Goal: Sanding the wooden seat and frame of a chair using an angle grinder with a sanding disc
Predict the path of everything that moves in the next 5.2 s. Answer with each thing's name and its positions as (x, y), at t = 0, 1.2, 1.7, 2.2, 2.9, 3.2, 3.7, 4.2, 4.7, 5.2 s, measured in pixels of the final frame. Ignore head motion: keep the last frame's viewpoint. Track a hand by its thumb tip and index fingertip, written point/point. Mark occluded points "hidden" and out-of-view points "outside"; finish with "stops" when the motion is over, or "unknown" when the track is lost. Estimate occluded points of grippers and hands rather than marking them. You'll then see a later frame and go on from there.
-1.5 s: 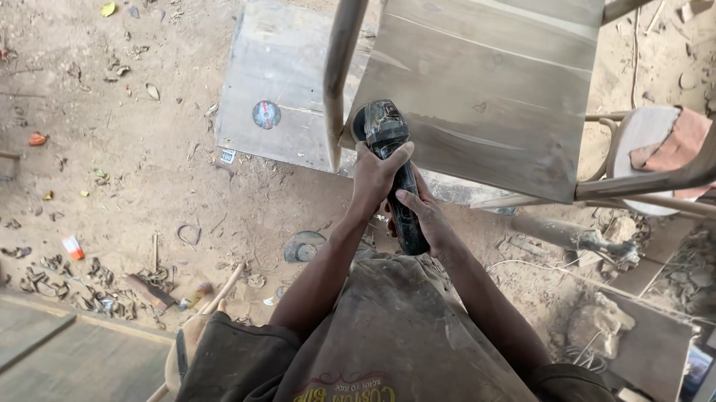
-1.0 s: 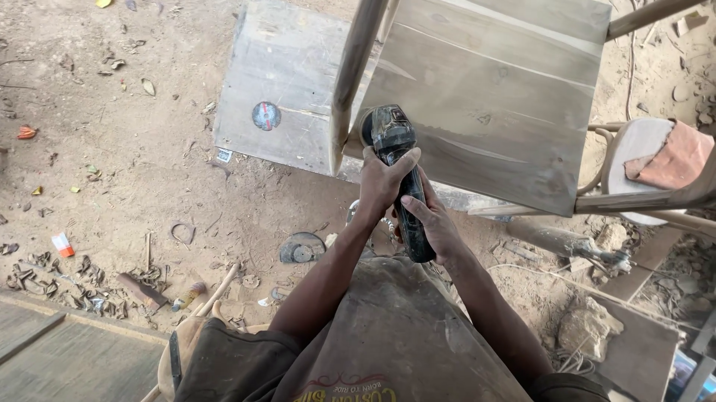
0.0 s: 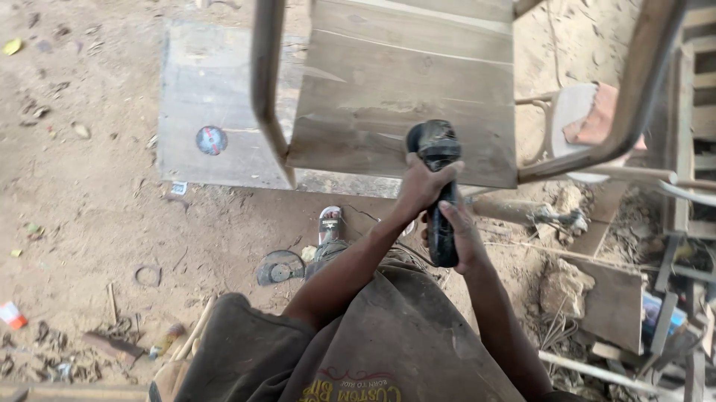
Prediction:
black angle grinder with sanding disc: (440, 189) (481, 189) (393, 169) (366, 154) (507, 177) (451, 162) (359, 136) (467, 144) (470, 142) (414, 139)
left hand: (471, 168)/(431, 168) (504, 168)/(483, 155) (413, 148)/(396, 153) (380, 122)/(354, 130) (535, 156)/(503, 132) (475, 140)/(459, 134) (366, 109)/(345, 112) (492, 115)/(467, 122) (496, 126)/(455, 104) (445, 129)/(411, 100)
right hand: (444, 202)/(445, 187) (486, 199)/(489, 183) (404, 185)/(400, 175) (376, 169)/(377, 147) (507, 184)/(512, 169) (456, 179)/(455, 172) (367, 150)/(368, 133) (468, 155)/(473, 139) (480, 149)/(473, 145) (484, 175)/(496, 157)

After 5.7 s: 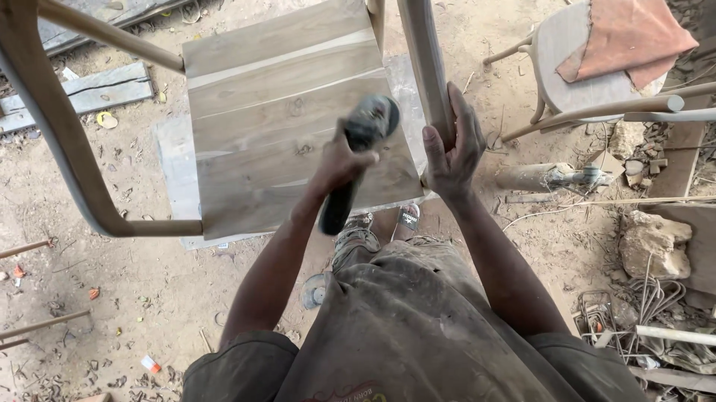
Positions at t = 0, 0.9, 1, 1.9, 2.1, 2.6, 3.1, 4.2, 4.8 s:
black angle grinder with sanding disc: (355, 160) (358, 155) (350, 123) (357, 193) (334, 182) (214, 209) (371, 152) (242, 215) (302, 204)
left hand: (389, 156)/(364, 130) (397, 164)/(386, 120) (386, 131)/(375, 85) (388, 205)/(385, 155) (362, 189)/(344, 143) (230, 192)/(197, 184) (391, 135)/(355, 127) (216, 202)/(228, 206) (285, 184)/(286, 181)
right hand: (425, 126)/(448, 85) (448, 132)/(463, 96) (449, 134)/(463, 97) (448, 139)/(459, 104) (449, 144)/(463, 109) (454, 147)/(470, 108) (424, 161)/(451, 135) (253, 242)/(264, 210) (306, 233)/(317, 208)

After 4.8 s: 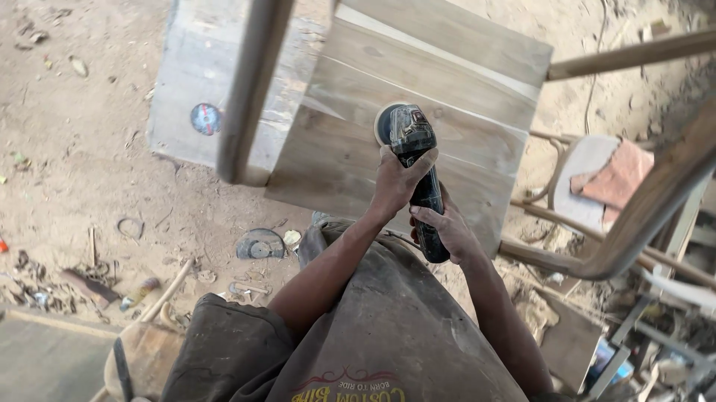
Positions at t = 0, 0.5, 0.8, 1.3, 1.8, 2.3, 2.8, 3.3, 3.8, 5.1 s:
black angle grinder with sanding disc: (420, 178) (498, 201) (512, 204) (355, 145) (433, 171) (526, 204) (368, 141) (419, 141) (527, 197) (505, 156)
left hand: (433, 154)/(414, 146) (538, 179)/(498, 169) (553, 198)/(524, 189) (364, 120)/(344, 124) (448, 151)/(435, 148) (575, 194)/(533, 184) (391, 114)/(374, 111) (434, 118)/(426, 118) (568, 185)/(537, 182) (529, 133)/(506, 131)
right hand: (410, 206)/(417, 186) (484, 221)/(492, 211) (498, 221)/(501, 216) (357, 160)/(364, 150) (432, 189)/(434, 185) (524, 216)/(520, 215) (371, 163)/(377, 150) (413, 163)/(422, 153) (524, 208)/(522, 211) (498, 166)/(498, 169)

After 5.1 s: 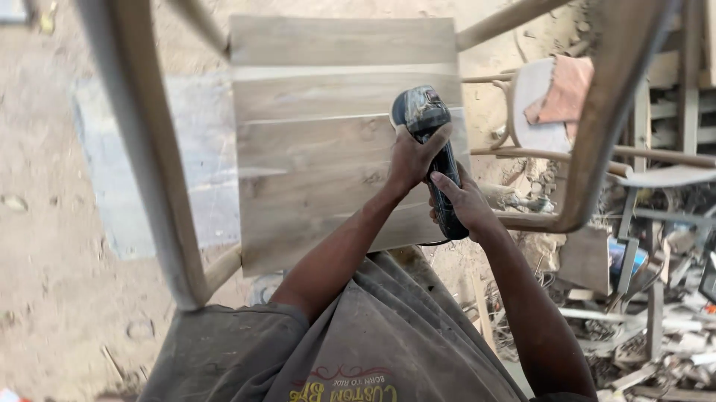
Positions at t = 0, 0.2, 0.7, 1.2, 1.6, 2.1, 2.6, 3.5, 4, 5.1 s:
black angle grinder with sanding disc: (435, 159) (469, 166) (319, 160) (327, 157) (451, 147) (414, 158) (293, 165) (426, 142) (449, 144) (301, 151)
left hand: (446, 133)/(428, 132) (493, 143)/(467, 145) (317, 130)/(293, 139) (318, 129)/(310, 134) (465, 124)/(443, 121) (436, 130)/(414, 139) (288, 130)/(278, 140) (461, 105)/(426, 113) (487, 116)/(454, 122) (293, 118)/(296, 118)
right hand: (431, 171)/(435, 169) (464, 175)/(467, 176) (320, 177)/(332, 162) (326, 173)/(339, 168) (445, 161)/(450, 164) (415, 166)/(414, 169) (297, 171)/(303, 168) (416, 140)/(426, 147) (448, 143)/(443, 152) (305, 160)/(314, 156)

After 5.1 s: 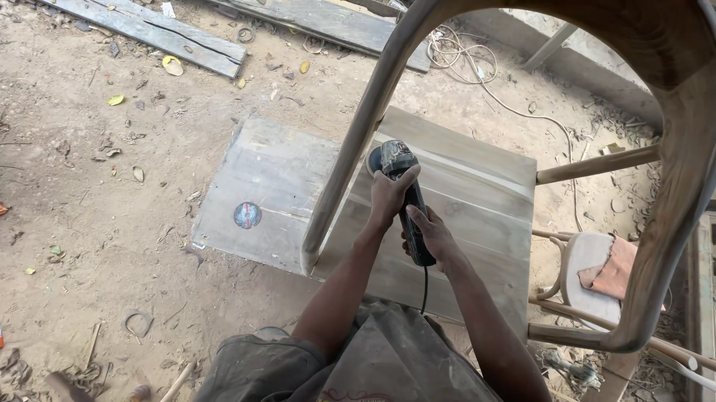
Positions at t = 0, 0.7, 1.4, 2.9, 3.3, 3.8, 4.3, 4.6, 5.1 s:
black angle grinder with sanding disc: (406, 199) (412, 192) (439, 195) (468, 193) (523, 225) (448, 183) (408, 167) (415, 171) (472, 196)
left hand: (415, 173)/(414, 175) (435, 159)/(405, 170) (465, 163)/(436, 174) (511, 164)/(469, 172) (549, 204)/(535, 211) (477, 149)/(444, 162) (425, 132)/(401, 148) (433, 135)/(410, 152) (485, 166)/(461, 176)
right hand: (409, 205)/(408, 209) (409, 195)/(410, 201) (440, 201)/(439, 206) (462, 203)/(466, 201) (517, 229)/(517, 233) (444, 193)/(451, 189) (405, 178)/(413, 173) (413, 181)/(421, 177) (470, 207)/(474, 205)

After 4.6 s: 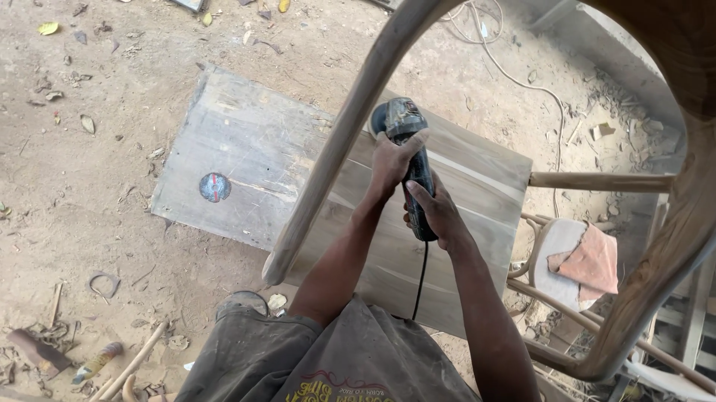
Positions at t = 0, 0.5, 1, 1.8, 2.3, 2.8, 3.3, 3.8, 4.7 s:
black angle grinder with sanding disc: (412, 165) (469, 197) (484, 207) (423, 159) (433, 162) (487, 200) (414, 161) (478, 177) (496, 187)
left hand: (439, 130)/(408, 141) (490, 171)/(459, 172) (522, 186)/(485, 182) (450, 124)/(416, 117) (460, 131)/(426, 138) (514, 177)/(484, 176) (447, 135)/(403, 127) (517, 158)/(474, 149) (547, 180)/(507, 173)
right hand: (409, 179)/(416, 169) (465, 209)/(467, 204) (480, 215)/(478, 216) (419, 169)/(421, 165) (429, 173)/(432, 167) (483, 208)/(482, 211) (423, 172)/(417, 170) (481, 183)/(480, 180) (494, 189)/(498, 191)

